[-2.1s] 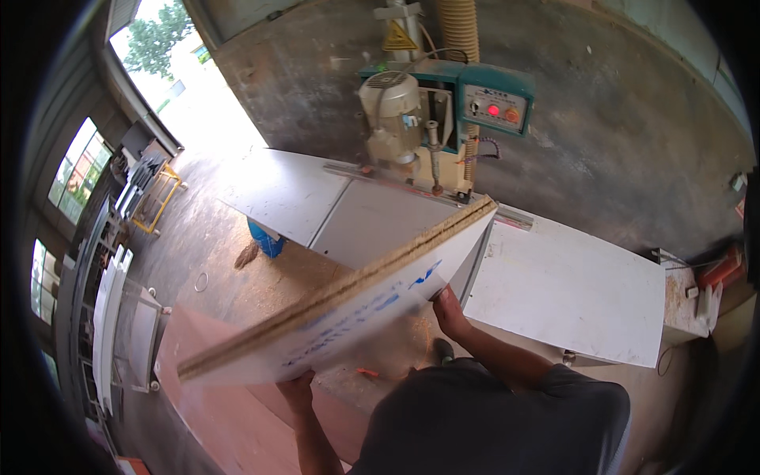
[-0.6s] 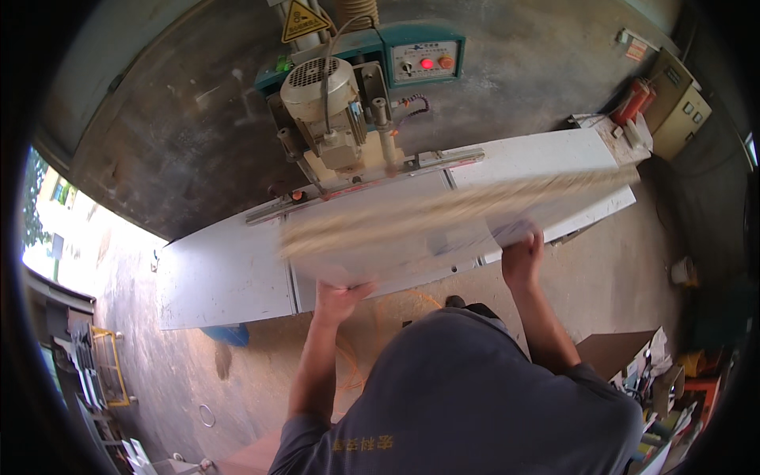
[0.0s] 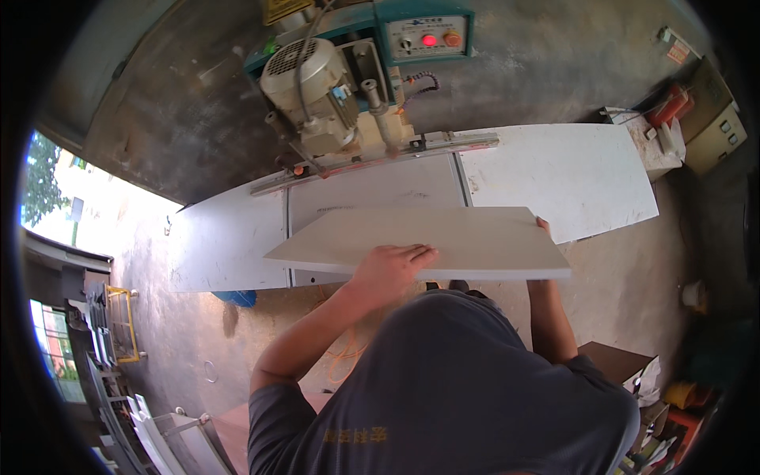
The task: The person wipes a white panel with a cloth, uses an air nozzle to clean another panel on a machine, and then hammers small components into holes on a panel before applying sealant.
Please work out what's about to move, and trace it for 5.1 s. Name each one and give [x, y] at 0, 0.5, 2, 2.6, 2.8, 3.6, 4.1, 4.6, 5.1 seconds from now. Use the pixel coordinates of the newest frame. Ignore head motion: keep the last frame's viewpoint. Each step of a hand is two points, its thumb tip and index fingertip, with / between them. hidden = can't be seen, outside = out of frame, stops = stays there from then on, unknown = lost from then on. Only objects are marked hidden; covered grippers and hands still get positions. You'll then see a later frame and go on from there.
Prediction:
white rectangular panel: [422, 240] [396, 211] [350, 186] [410, 256] [442, 261] [436, 257] stops
orange air blow gun with hose: [430, 377] [430, 377] [430, 377] [430, 377] [430, 377] [430, 377] [430, 377] [430, 377] [462, 355]
left hand: [410, 268]/[431, 252] [383, 234]/[401, 215] [358, 247]/[370, 218] [419, 405]/[413, 402] [441, 413]/[441, 412] [485, 385]/[482, 381] [514, 348]/[513, 359] [478, 358]/[481, 361] [471, 355]/[477, 355]
right hand: [543, 220]/[523, 218] [498, 198]/[470, 195] [583, 372]/[588, 369] [501, 292]/[493, 283] [409, 248]/[399, 228] [452, 289]/[432, 279] [527, 325]/[524, 320] [539, 321]/[532, 316] [508, 346]/[492, 332]

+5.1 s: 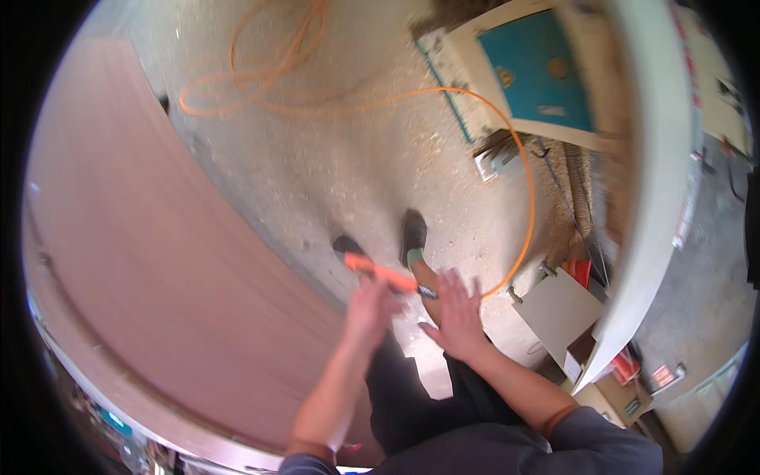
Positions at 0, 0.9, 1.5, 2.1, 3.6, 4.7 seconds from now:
white rectangular panel: [653, 190] [653, 190] [618, 71] hidden [700, 82] [631, 127]
orange air blow gun with hose: [382, 274] [621, 330] [573, 280] [714, 336] [650, 365] [583, 309]
left hand: [376, 272]/[383, 284] [466, 235]/[441, 165] outside unknown
right hand: [427, 323]/[439, 283] [600, 375]/[597, 342] [545, 309]/[562, 272] [706, 332]/[706, 315] [647, 366]/[656, 336] [566, 319]/[564, 306]

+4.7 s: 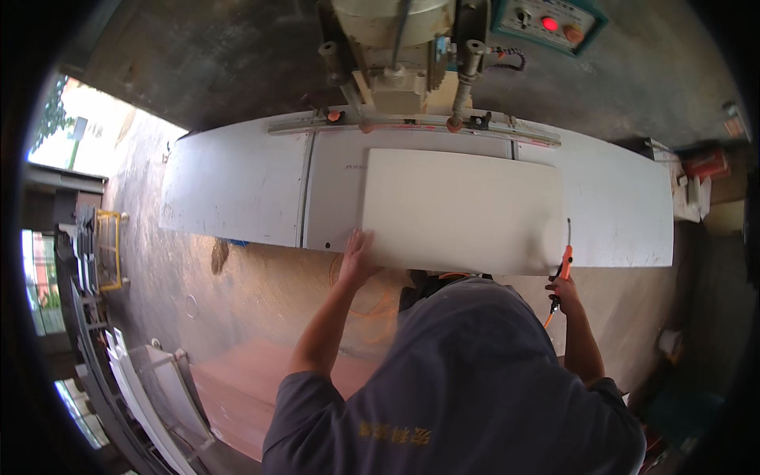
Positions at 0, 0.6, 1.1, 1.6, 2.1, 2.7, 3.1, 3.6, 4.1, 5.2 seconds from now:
white rectangular panel: [463, 211] [487, 200] [492, 200] [488, 198] [488, 197] [494, 197] [493, 195] [487, 193] [476, 192] [464, 192]
orange air blow gun with hose: [565, 264] [590, 250] [596, 252] [592, 248] [588, 250] [598, 247] [592, 247] [587, 243] [566, 247] [546, 241]
left hand: [382, 266]/[372, 233] [407, 255]/[397, 220] [410, 256]/[399, 220] [407, 254]/[393, 220] [406, 252]/[394, 218] [421, 254]/[409, 221] [418, 254]/[401, 220] [416, 252]/[403, 217] [466, 247]/[473, 216] [438, 252]/[453, 208]
right hand: [554, 281]/[556, 272] [580, 265]/[581, 264] [585, 264]/[583, 265] [583, 263]/[580, 264] [579, 264]/[577, 265] [585, 262]/[585, 261] [582, 262]/[581, 263] [577, 262]/[578, 260] [554, 257]/[554, 259] [553, 245]/[548, 264]

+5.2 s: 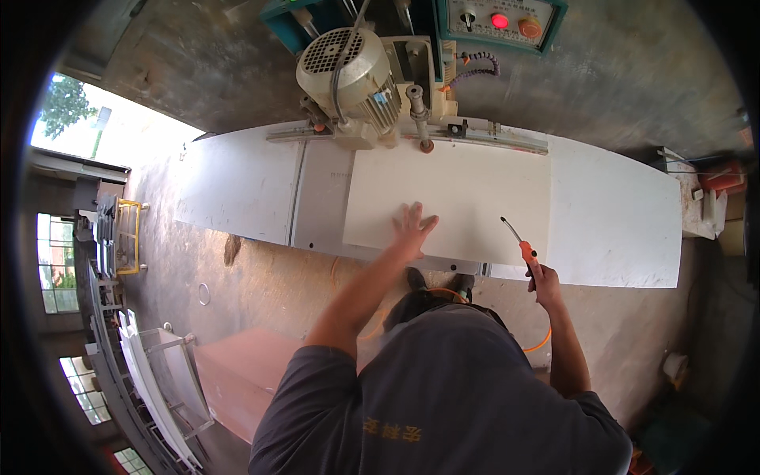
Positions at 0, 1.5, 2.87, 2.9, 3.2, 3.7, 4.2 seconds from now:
white rectangular panel: [451, 202] [414, 216] [336, 170] [337, 171] [341, 176] [340, 171] [344, 181]
orange air blow gun with hose: [528, 255] [520, 282] [391, 231] [391, 231] [398, 235] [405, 235] [448, 248]
left hand: [421, 259]/[437, 218] [320, 239]/[322, 256] [254, 220]/[243, 185] [255, 220]/[243, 186] [261, 225]/[248, 191] [285, 227]/[278, 190] [376, 243]/[378, 205]
right hand: [534, 260]/[530, 279] [521, 288]/[520, 298] [389, 250]/[408, 224] [389, 250]/[408, 225] [394, 251]/[411, 231] [407, 251]/[422, 234] [441, 261]/[450, 261]

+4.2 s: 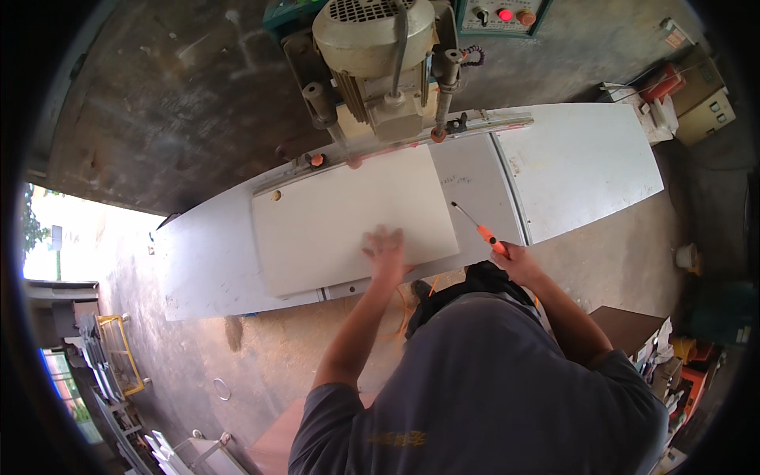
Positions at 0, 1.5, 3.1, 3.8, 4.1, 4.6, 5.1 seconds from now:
white rectangular panel: [354, 220] [350, 226] [405, 262] [501, 401] [526, 432] [480, 421] [506, 436]
orange air blow gun with hose: [492, 241] [510, 232] [546, 199] hidden hidden hidden hidden
strip of small white plastic inserts: hidden hidden hidden hidden [643, 415] [643, 415] [634, 402]
left hand: [412, 269]/[399, 230] [407, 272]/[393, 233] [401, 339]/[401, 331] [547, 398]/[533, 395] [561, 413]/[551, 413] [523, 422]/[517, 419] [626, 371]/[625, 372]
right hand: [493, 255]/[497, 252] [518, 237]/[524, 253] [558, 196]/[555, 203] [535, 246]/[510, 250] [481, 394]/[472, 394] [415, 433]/[419, 428] [554, 401]/[553, 395]

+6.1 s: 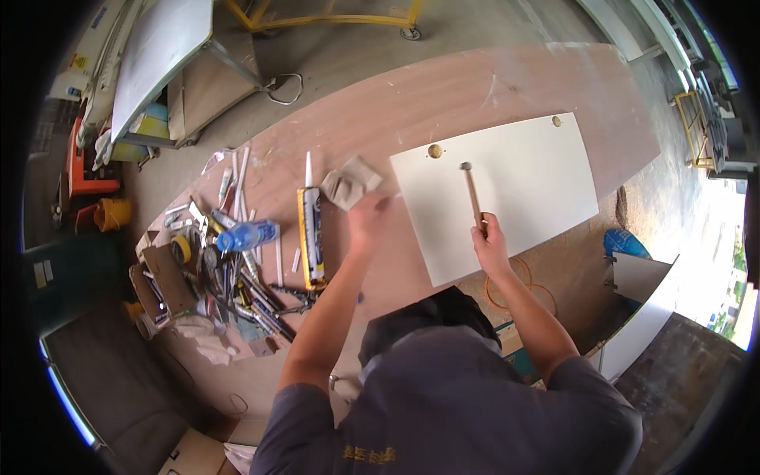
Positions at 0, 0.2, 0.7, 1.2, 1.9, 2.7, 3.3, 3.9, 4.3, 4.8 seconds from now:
wooden-handled hammer: [474, 198] [501, 193] [503, 162] [496, 162] [501, 166] [470, 170] [484, 166] [469, 172] [576, 168] [625, 137]
strip of small white plastic inserts: [389, 198] [443, 167] [478, 140] [473, 140] [451, 145] [449, 148] [451, 149] [439, 150] [528, 214] [607, 114]
left hand: [381, 214]/[378, 209] [430, 177]/[427, 172] [448, 156]/[447, 154] [445, 158]/[444, 155] [426, 159]/[425, 158] [428, 163]/[427, 160] [431, 161]/[429, 158] [425, 158]/[421, 153] [478, 242]/[481, 232] [564, 125]/[560, 123]
right hand: [470, 232]/[473, 224] [493, 230]/[496, 212] [488, 213]/[491, 185] [483, 215]/[486, 187] [489, 220]/[492, 194] [469, 221]/[469, 194] [475, 220]/[478, 192] [469, 221]/[469, 194] [543, 218]/[549, 195] [587, 183]/[593, 163]

